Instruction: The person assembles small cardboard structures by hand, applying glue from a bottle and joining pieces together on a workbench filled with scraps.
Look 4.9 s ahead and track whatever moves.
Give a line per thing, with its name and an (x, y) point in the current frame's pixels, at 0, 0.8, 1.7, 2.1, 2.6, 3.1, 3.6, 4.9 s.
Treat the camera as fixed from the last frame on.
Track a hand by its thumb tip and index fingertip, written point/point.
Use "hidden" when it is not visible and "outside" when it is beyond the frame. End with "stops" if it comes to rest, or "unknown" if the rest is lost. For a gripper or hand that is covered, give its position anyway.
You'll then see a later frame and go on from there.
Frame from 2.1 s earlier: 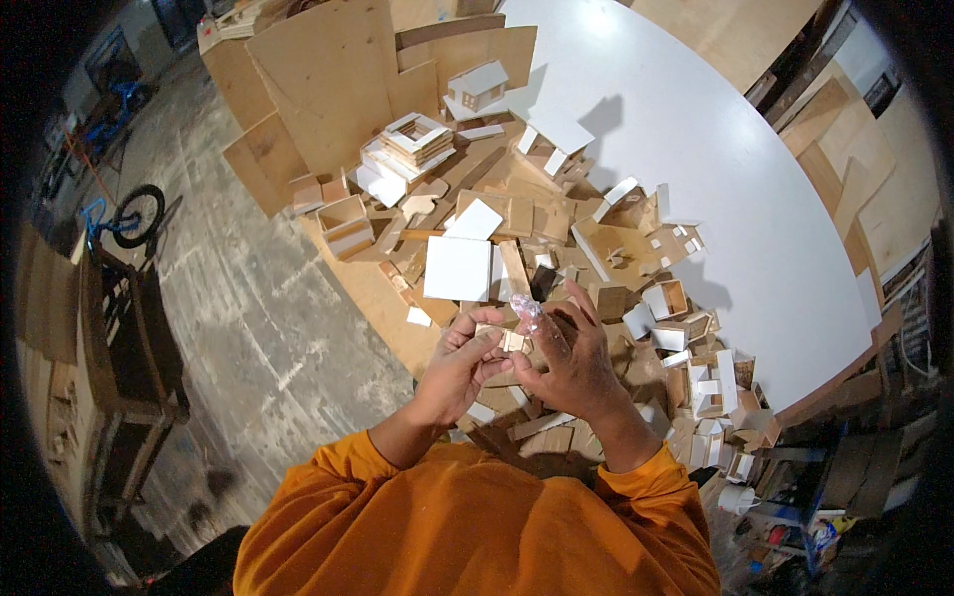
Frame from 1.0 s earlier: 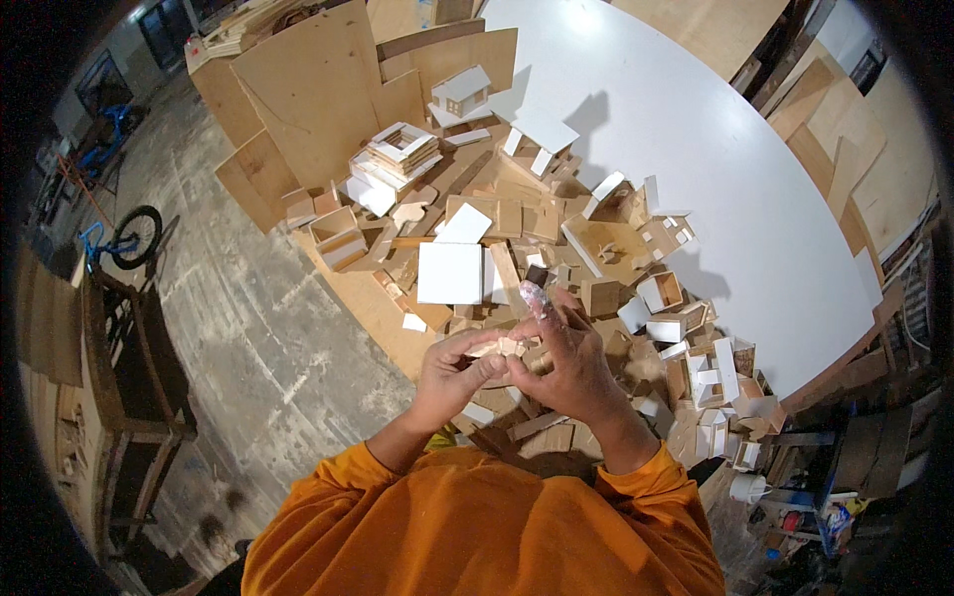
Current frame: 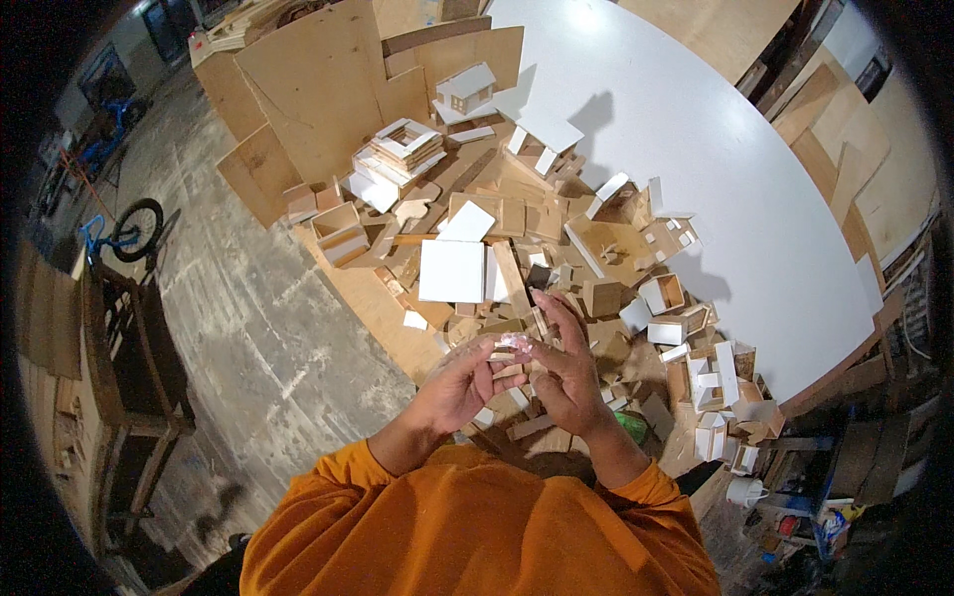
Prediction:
small wooden model piece: (504, 358) (491, 345) (486, 339) (489, 339) (505, 349) (507, 353) (510, 360) (513, 367)
left hand: (485, 338)/(515, 338) (480, 334)/(500, 326) (487, 340)/(493, 331) (492, 336)/(495, 327) (481, 332)/(500, 329) (487, 339)/(514, 336) (489, 345)/(518, 344) (501, 353)/(523, 350)
right hand: (542, 370)/(515, 339) (530, 383)/(510, 339) (523, 378)/(515, 350) (516, 379)/(517, 356) (549, 369)/(528, 338) (548, 360)/(528, 339) (533, 358)/(533, 347) (543, 370)/(521, 349)

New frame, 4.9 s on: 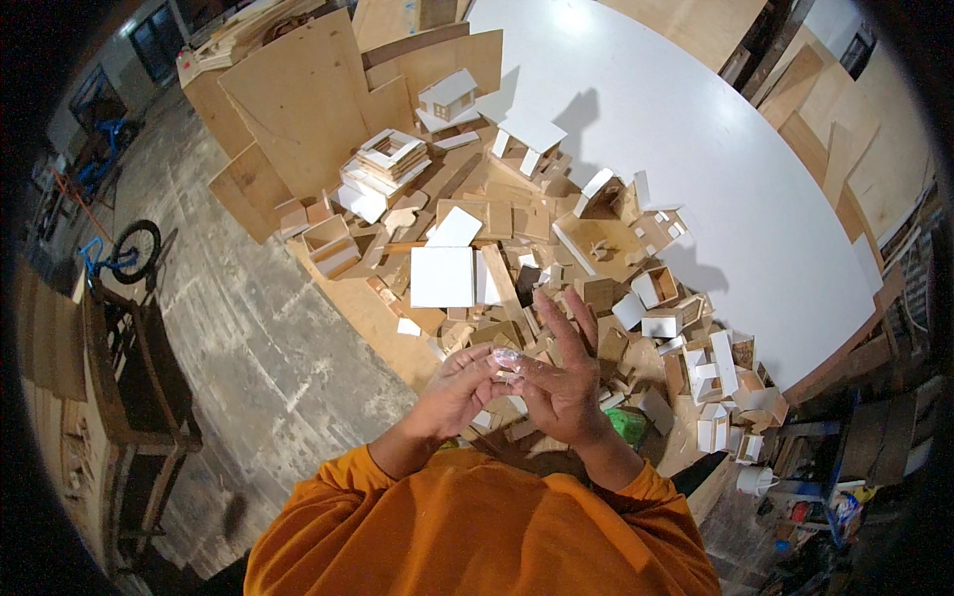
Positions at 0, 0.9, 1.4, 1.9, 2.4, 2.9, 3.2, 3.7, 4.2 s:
small wooden model piece: (504, 368) (507, 369) (508, 363) (506, 357) (511, 353) (527, 368) (542, 387) (567, 354) (590, 336)
left hand: (492, 355)/(513, 351) (493, 356)/(515, 360) (492, 361)/(517, 341) (503, 367)/(504, 331) (510, 371)/(502, 322) (524, 378)/(529, 358) (539, 399)/(568, 361) (553, 358)/(549, 351) (557, 346)/(564, 334)
right hand: (533, 370)/(509, 350) (523, 366)/(529, 345) (532, 357)/(538, 324) (543, 364)/(550, 321) (525, 370)/(562, 309) (561, 364)/(590, 306) (560, 381)/(558, 320) (602, 357)/(629, 304) (585, 351)/(617, 298)

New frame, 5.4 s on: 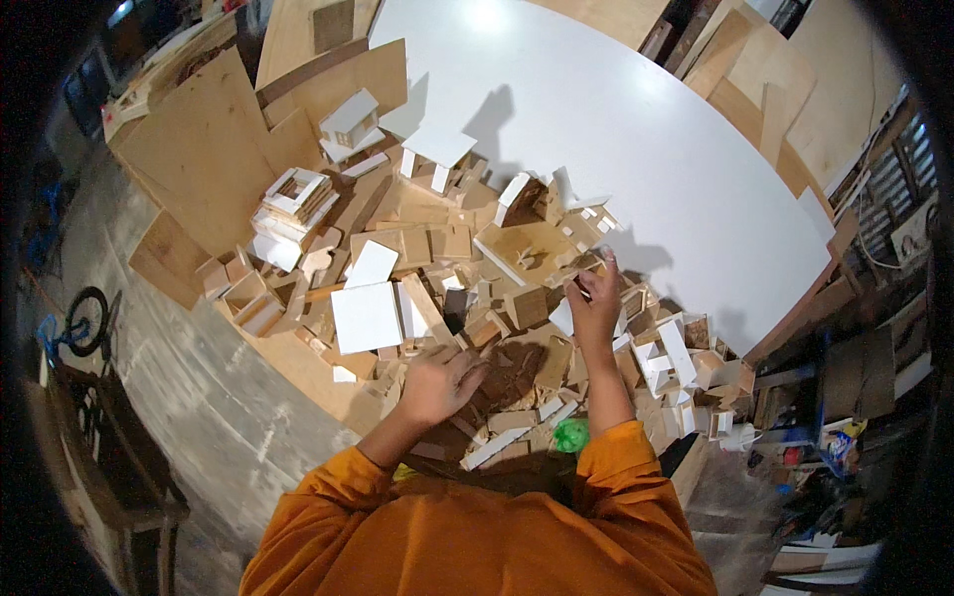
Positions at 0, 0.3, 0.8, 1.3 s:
left hand: (478, 372)/(471, 360) (454, 392)/(447, 388) (433, 392)/(428, 386) (518, 321)/(522, 284)

